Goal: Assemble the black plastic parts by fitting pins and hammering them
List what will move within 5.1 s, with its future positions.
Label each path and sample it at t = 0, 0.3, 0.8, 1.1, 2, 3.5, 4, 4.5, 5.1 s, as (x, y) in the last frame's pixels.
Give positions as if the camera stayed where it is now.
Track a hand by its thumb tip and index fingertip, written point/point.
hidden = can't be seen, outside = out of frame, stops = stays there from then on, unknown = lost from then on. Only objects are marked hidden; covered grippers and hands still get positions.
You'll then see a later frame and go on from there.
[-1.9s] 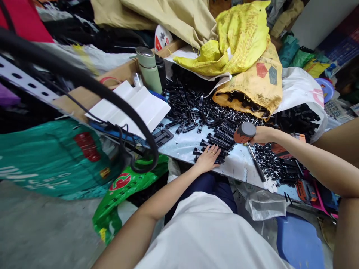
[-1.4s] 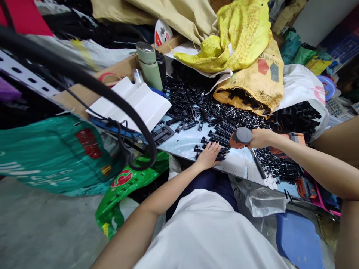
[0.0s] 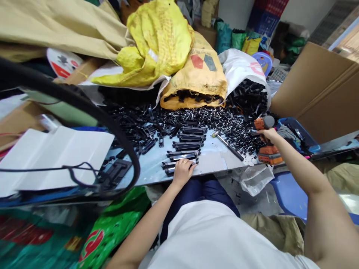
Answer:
assembled black plastic bracket: (177, 172) (177, 172) (177, 172) (181, 164) (178, 157) (200, 161) (198, 158) (199, 161) (193, 168)
left hand: (195, 163)/(194, 164) (195, 164)/(195, 164) (173, 164)/(171, 162) (170, 163)/(169, 165) (174, 153)/(172, 151) (203, 147)/(203, 156) (201, 145)/(203, 150) (202, 148)/(203, 155) (188, 161)/(192, 162)
right hand: (254, 133)/(257, 133) (260, 134)/(262, 135) (267, 131)/(272, 133) (215, 130)/(215, 128) (179, 161)/(181, 159) (205, 151)/(203, 149) (204, 147)/(206, 148) (203, 147)/(202, 149) (217, 147)/(218, 145)

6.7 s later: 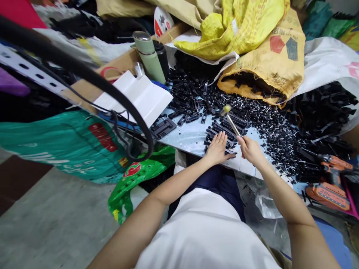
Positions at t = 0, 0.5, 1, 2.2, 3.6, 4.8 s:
small brass-headed hammer: (237, 132) (238, 126) (269, 152) (265, 159) (260, 123) (271, 157)
left hand: (233, 155)/(225, 137) (233, 155)/(225, 137) (217, 135)/(215, 131) (236, 125)/(229, 116) (244, 137)/(237, 124) (230, 120)/(226, 119)
right hand: (237, 137)/(239, 146) (233, 134)/(235, 139) (267, 155)/(270, 161) (266, 163)/(268, 165) (257, 122)/(253, 131) (262, 149)/(262, 151)

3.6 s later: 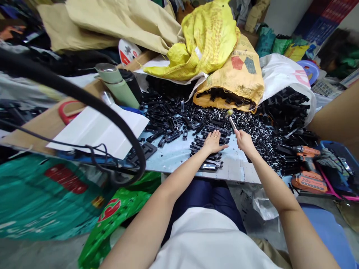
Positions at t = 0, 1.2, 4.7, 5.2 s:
small brass-headed hammer: (236, 130) (253, 158) (256, 163) (256, 163)
bunch of assembled black plastic brackets: (210, 146) (214, 148) (195, 192) (143, 224)
left hand: (227, 144)/(219, 133) (211, 130)/(207, 130) unknown
right hand: (234, 129)/(233, 137) (246, 152)/(246, 153) (188, 197)/(187, 180) (140, 228)/(142, 200)

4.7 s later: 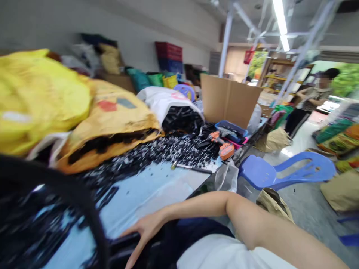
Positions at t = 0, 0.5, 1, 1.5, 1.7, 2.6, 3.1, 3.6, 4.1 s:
bunch of assembled black plastic brackets: (132, 250) outside outside outside hidden hidden hidden hidden hidden
black plastic channel piece: hidden hidden hidden hidden hidden (138, 128) (172, 183) (165, 187) (163, 183)
short black plastic link: hidden hidden hidden hidden outside (141, 200) (144, 202) (149, 197) (152, 191)
right hand: (127, 267)/(116, 254) outside outside outside (146, 244)/(142, 247) (138, 131)/(135, 130) (176, 183)/(174, 180) (156, 186)/(147, 184) (160, 190)/(148, 181)

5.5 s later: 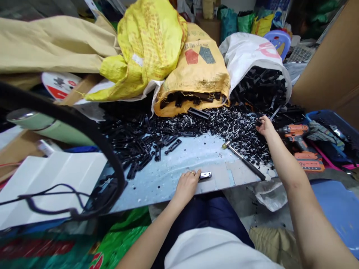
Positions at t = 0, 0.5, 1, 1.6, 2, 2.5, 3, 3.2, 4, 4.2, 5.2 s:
black plastic channel piece: (200, 176) (195, 177) (192, 179) (201, 173) (201, 173) (201, 173) (199, 174) (200, 174) (198, 175) (198, 175) (205, 175)
long black plastic strip: (270, 118) (217, 182) (214, 180) (222, 177) (224, 178) (224, 178) (224, 178) (224, 178) (224, 178) (224, 178) (226, 172)
small metal pin: hidden hidden hidden hidden (200, 141) (188, 173) (185, 174) hidden hidden hidden hidden
small metal pin: hidden hidden hidden hidden (242, 130) (228, 155) (218, 172) hidden hidden hidden hidden
left hand: (197, 178)/(202, 171) (210, 180)/(210, 172) (211, 185)/(207, 175) (197, 136)/(200, 133) (197, 143)/(200, 141) (186, 173)/(184, 172) (183, 175)/(181, 171) (185, 177)/(184, 173) (187, 177)/(185, 174) (184, 177)/(186, 174) (213, 181)/(210, 171)
right hand: (257, 117)/(254, 119) (222, 185)/(225, 180) (218, 182)/(220, 176) (230, 170)/(229, 166) (241, 134)/(239, 132) (226, 156)/(225, 156) (216, 172)/(216, 171) (214, 173)/(214, 173) (210, 174)/(210, 172) (210, 174)/(211, 174) (215, 180)/(211, 169)

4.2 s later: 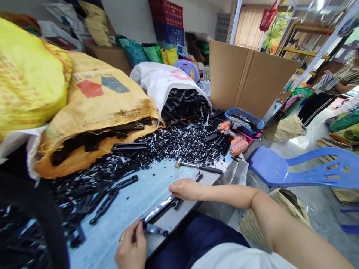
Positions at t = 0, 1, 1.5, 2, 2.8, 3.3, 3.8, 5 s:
small brass-headed hammer: (199, 167) (199, 167) (199, 167) (199, 167) (192, 163) (181, 187) (189, 158) (192, 157)
black plastic channel piece: (158, 209) (168, 203) (168, 198) (170, 199) (155, 204) (156, 206) (154, 202) (178, 196)
long black plastic strip: (188, 191) (188, 184) (182, 182) (185, 187) (176, 181) (176, 182) (175, 182) (184, 196)
left hand: (138, 225)/(141, 220) (179, 201)/(172, 195) (177, 197)/(170, 192) (179, 199)/(170, 192) (173, 204)/(158, 195) (175, 205)/(158, 195) (167, 210)/(161, 197) (179, 212)/(168, 187)
right hand: (170, 197)/(173, 196) (180, 200)/(171, 192) (181, 194)/(170, 188) (184, 192)/(174, 186) (194, 161)/(199, 164) (184, 184)/(196, 185) (192, 159)/(200, 162) (151, 188)/(143, 189)

